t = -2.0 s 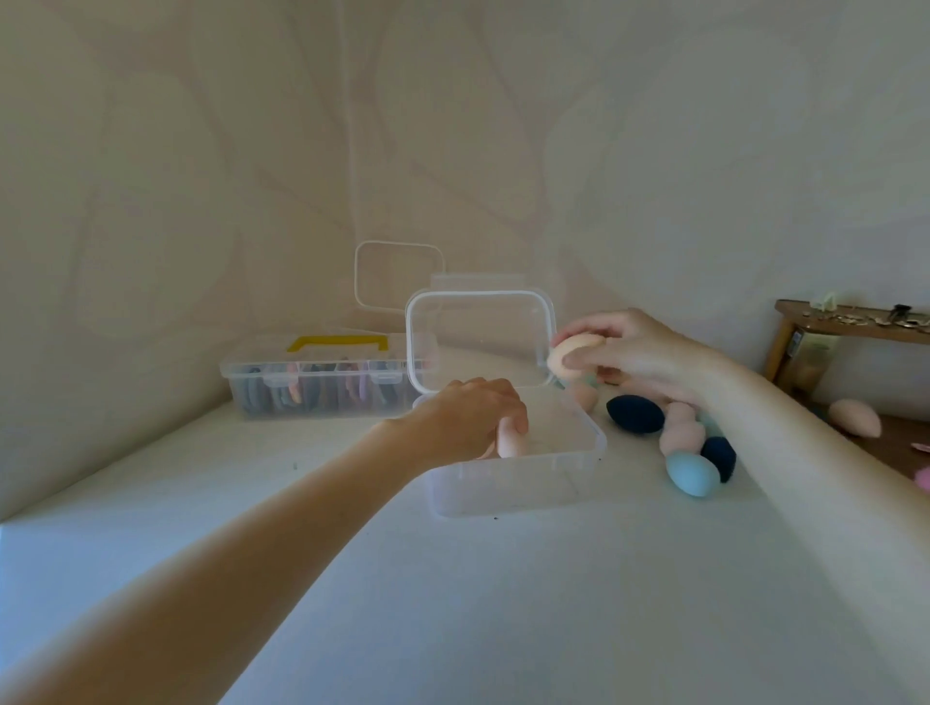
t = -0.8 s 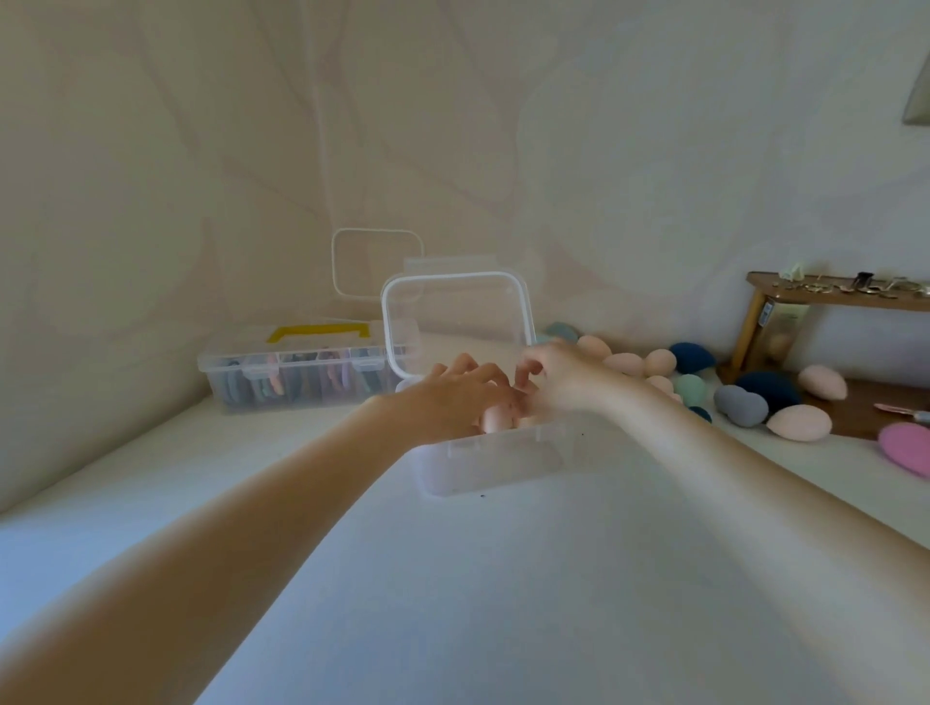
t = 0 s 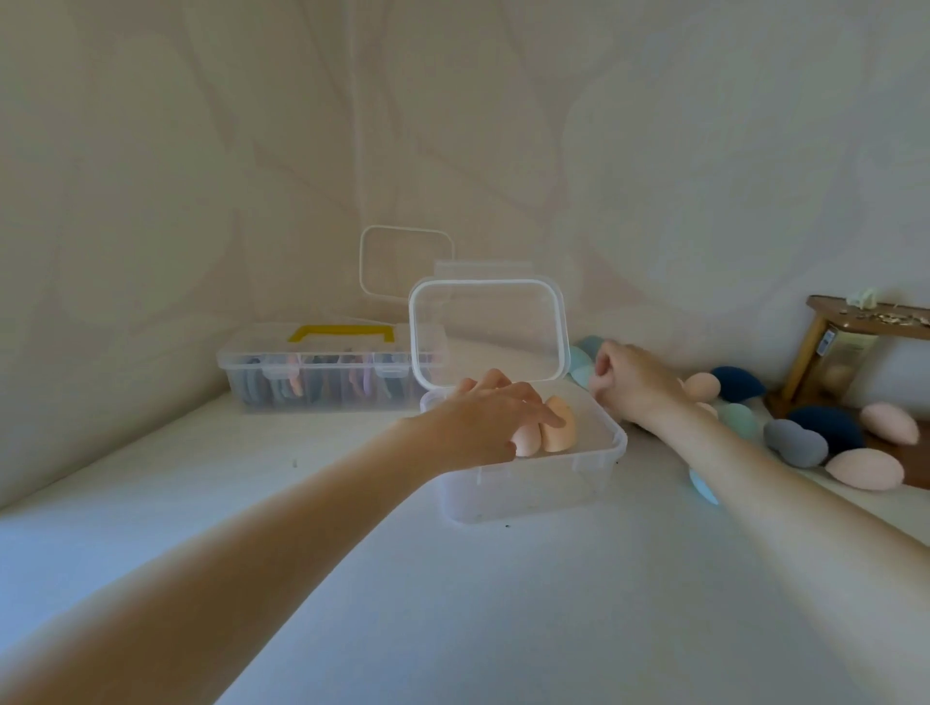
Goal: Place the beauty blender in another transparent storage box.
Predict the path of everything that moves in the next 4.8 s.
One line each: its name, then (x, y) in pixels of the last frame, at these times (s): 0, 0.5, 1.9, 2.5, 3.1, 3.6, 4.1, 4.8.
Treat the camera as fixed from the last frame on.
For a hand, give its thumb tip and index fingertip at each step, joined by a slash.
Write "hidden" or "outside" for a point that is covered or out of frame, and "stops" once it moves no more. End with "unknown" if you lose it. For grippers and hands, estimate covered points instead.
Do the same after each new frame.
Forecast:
pale pink makeup sponge: (600, 379) (548, 397) (494, 447) (497, 451) stops
light blue makeup sponge: (705, 486) (705, 486) (705, 486) (746, 426) (544, 441) (544, 451) (541, 446) (537, 447)
left hand: (522, 438)/(568, 410) (518, 418)/(528, 410) (526, 404)/(541, 385) (507, 420)/(514, 415) (514, 431)/(510, 421) (514, 429)/(510, 421) (518, 426)/(513, 408) (525, 432)/(538, 438)
right hand: (602, 380)/(602, 373) (545, 380)/(544, 396) (614, 369)/(612, 379) (729, 419)/(734, 391) (548, 443)/(556, 446) (548, 466)/(555, 456) (551, 457)/(560, 438) (600, 380)/(589, 386)

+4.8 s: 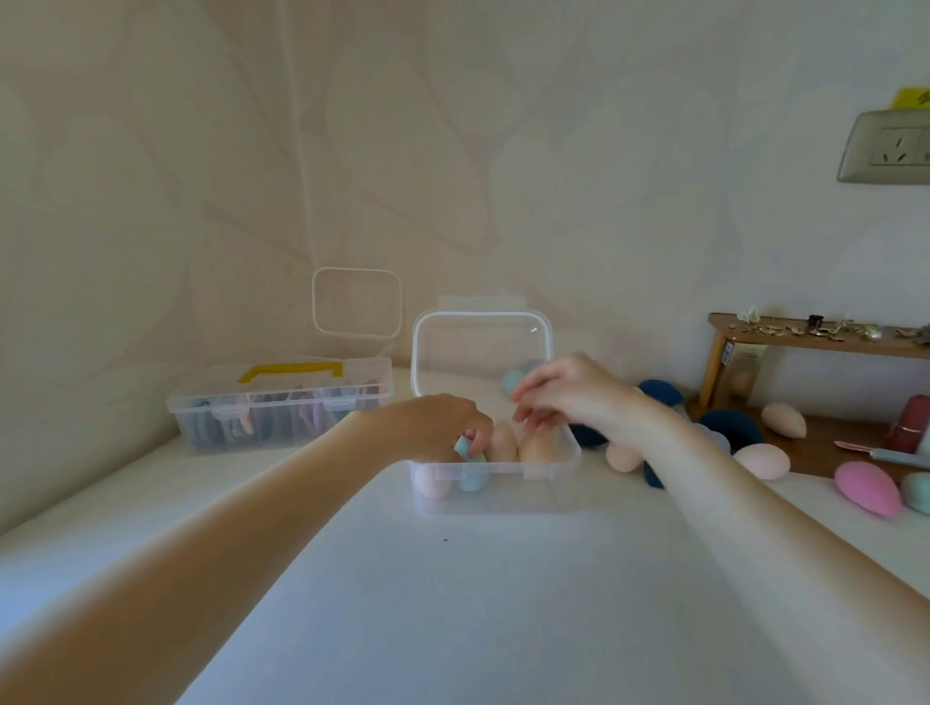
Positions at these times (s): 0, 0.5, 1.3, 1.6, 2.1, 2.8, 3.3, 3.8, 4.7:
pale pink makeup sponge: (623, 456) (618, 457) (507, 465) (504, 473) (507, 474) stops
navy slant-cut makeup sponge: (652, 477) (652, 477) hidden hidden hidden hidden hidden (633, 464) (529, 442)
left hand: (463, 453)/(473, 457) (460, 451)/(473, 455) (458, 460)/(475, 458) (455, 445)/(477, 457) (461, 478)/(472, 459) (459, 437)/(487, 427) (501, 448)/(516, 457) (509, 449)/(535, 451) (514, 451)/(509, 439)
right hand: (522, 400)/(513, 406) (621, 451)/(606, 434) (508, 458)/(490, 433) (501, 481)/(491, 456) (501, 471)/(487, 458) (501, 468)/(494, 453) (505, 457)/(492, 448) (641, 460)/(638, 437) (527, 451)/(532, 437)

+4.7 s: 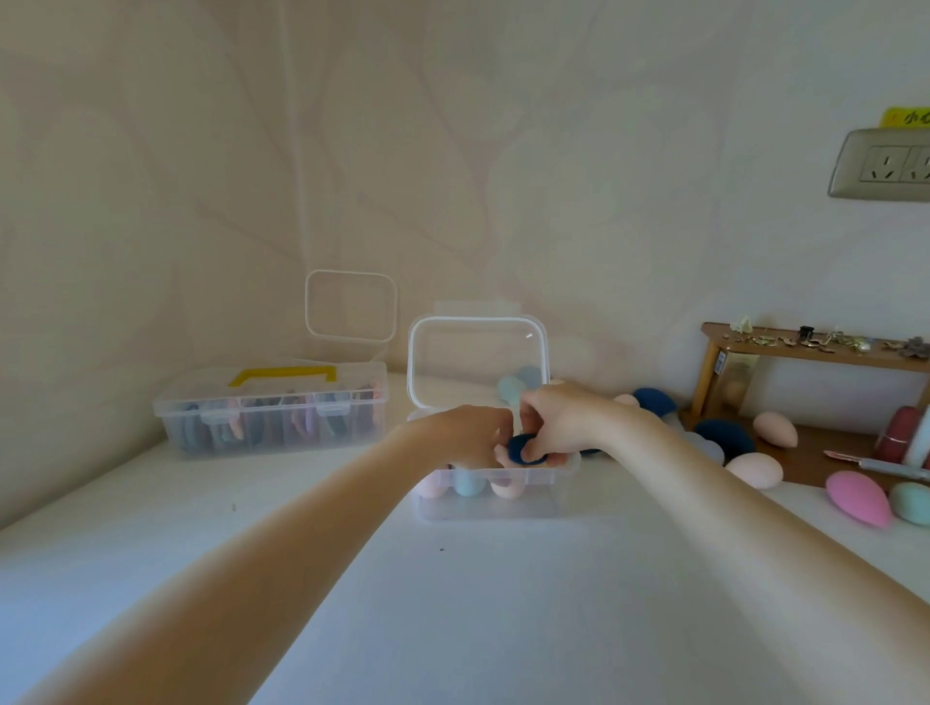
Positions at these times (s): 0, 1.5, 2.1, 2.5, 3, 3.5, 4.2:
navy slant-cut makeup sponge: (526, 449) (544, 479) stops
pale pink makeup sponge: hidden (616, 451) (523, 407) (497, 412) (447, 451) (434, 474) (429, 484)
left hand: (511, 458)/(505, 447) (531, 466)/(513, 459) (535, 453)/(513, 453) (475, 428)/(481, 420) (424, 436)/(433, 444) (412, 431)/(433, 441) (427, 436)/(442, 430)
right hand: (524, 459)/(529, 444) (620, 440)/(599, 412) (521, 392)/(519, 415) (493, 398)/(483, 424) (446, 430)/(441, 457) (421, 455)/(436, 463) (425, 456)/(441, 470)

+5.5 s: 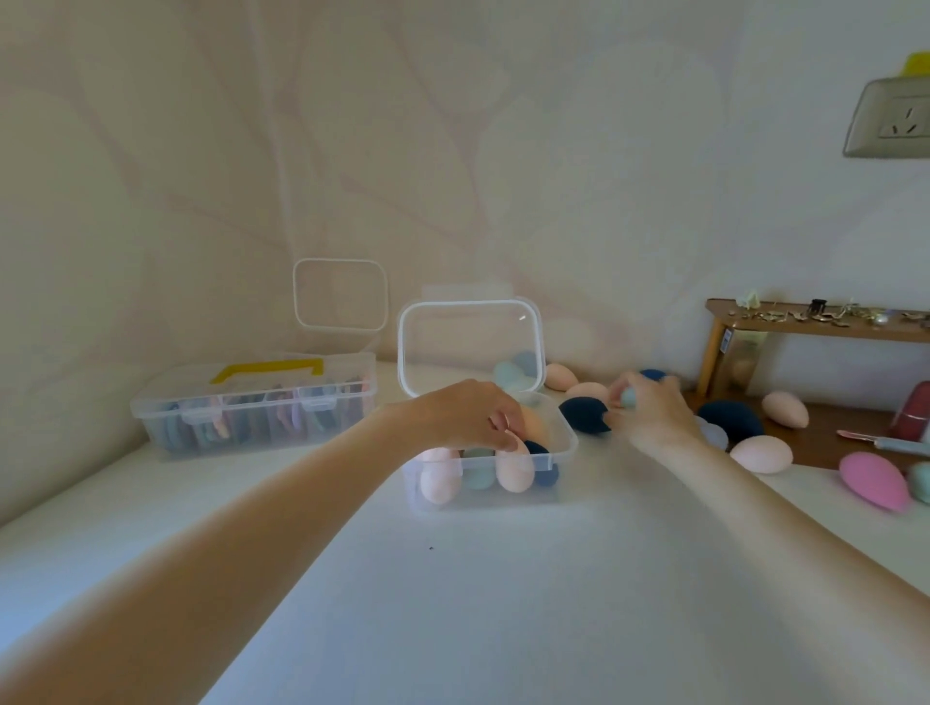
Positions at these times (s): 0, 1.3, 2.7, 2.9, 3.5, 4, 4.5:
mint green makeup sponge: (628, 397) (498, 407) (463, 399) (462, 404) (471, 430) (457, 472) (462, 480)
left hand: (519, 443)/(523, 438) (507, 442)/(488, 455) (468, 438)/(466, 454) (469, 442)/(470, 449) (454, 453)/(473, 477) (446, 442)/(455, 465) (441, 440)/(447, 464)
right hand: (606, 409)/(611, 392) (503, 435)/(471, 391) (459, 370)/(459, 409) (460, 376)/(456, 415) (460, 415)/(467, 426) (464, 495)/(447, 482) (464, 478)/(462, 477)

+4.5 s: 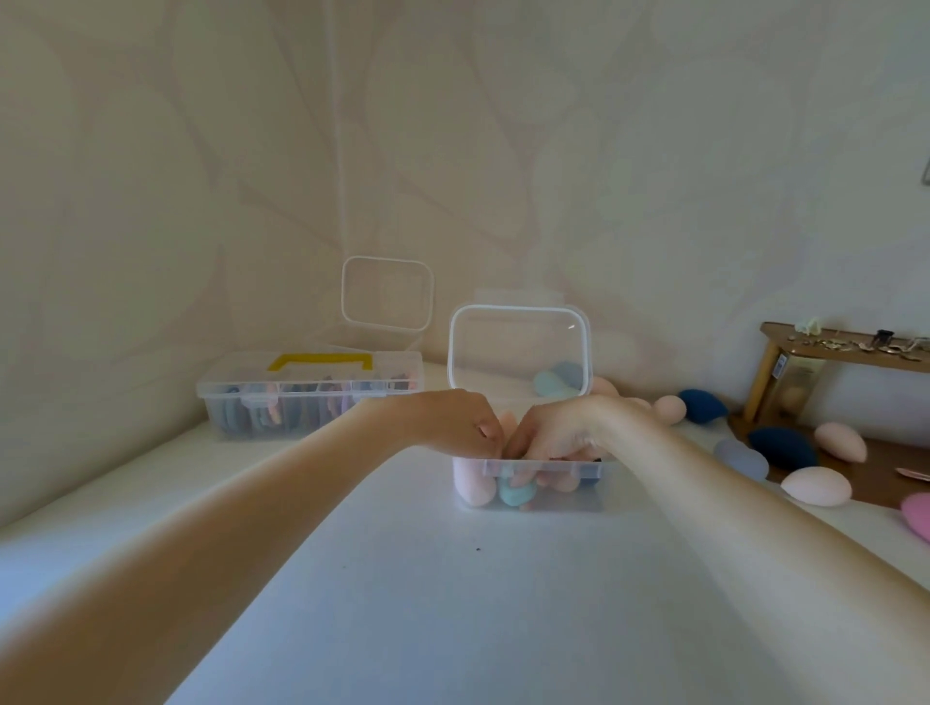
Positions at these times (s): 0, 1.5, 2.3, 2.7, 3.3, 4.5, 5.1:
navy teardrop makeup sponge: hidden (642, 430) (642, 430) (642, 430) (639, 400) (553, 448) (571, 480)
left hand: (491, 443)/(494, 467) (513, 427)/(510, 436) (498, 440)/(502, 451) (497, 440)/(513, 462) (501, 438)/(533, 444) (555, 479)/(539, 474) (565, 493)/(548, 478)
right hand: (511, 483)/(511, 482) (510, 461)/(516, 465) (513, 431)/(528, 464) (516, 422)/(532, 462) (636, 415)/(655, 399) (579, 475)/(534, 440) (579, 473)/(547, 464)

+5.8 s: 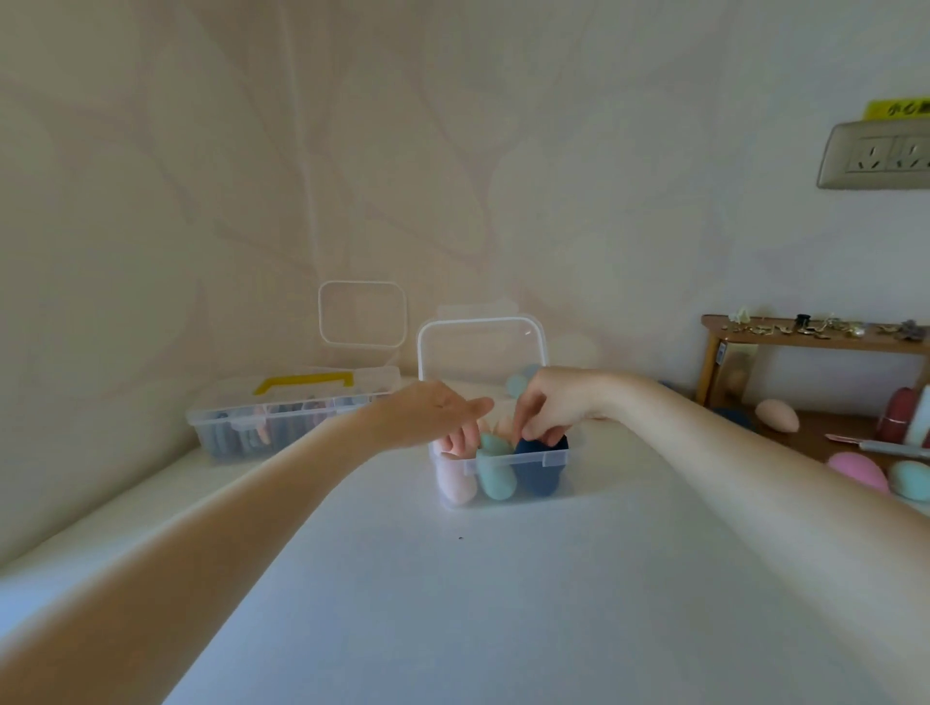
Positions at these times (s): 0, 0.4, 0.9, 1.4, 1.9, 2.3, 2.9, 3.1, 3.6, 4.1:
peach makeup sponge: (568, 386) (568, 386) (568, 386) (568, 386) (568, 386) (568, 386) (563, 379) (571, 355) (565, 423) (561, 456)
left hand: (492, 399)/(478, 452) (519, 432)/(513, 457) (466, 429)/(497, 427) (478, 442)/(510, 459) (526, 406)/(545, 416) (485, 395)/(510, 398) (526, 403)/(543, 412) (530, 404)/(545, 414) (558, 456)/(567, 466) (566, 439)/(543, 461)
right hand: (526, 433)/(517, 444) (528, 437)/(528, 448) (537, 416)/(533, 424) (516, 428)/(514, 441) (585, 375)/(574, 381) (589, 397)/(587, 405) (567, 383)/(566, 393) (564, 354)/(575, 353) (573, 435)/(543, 433) (555, 475)/(555, 458)

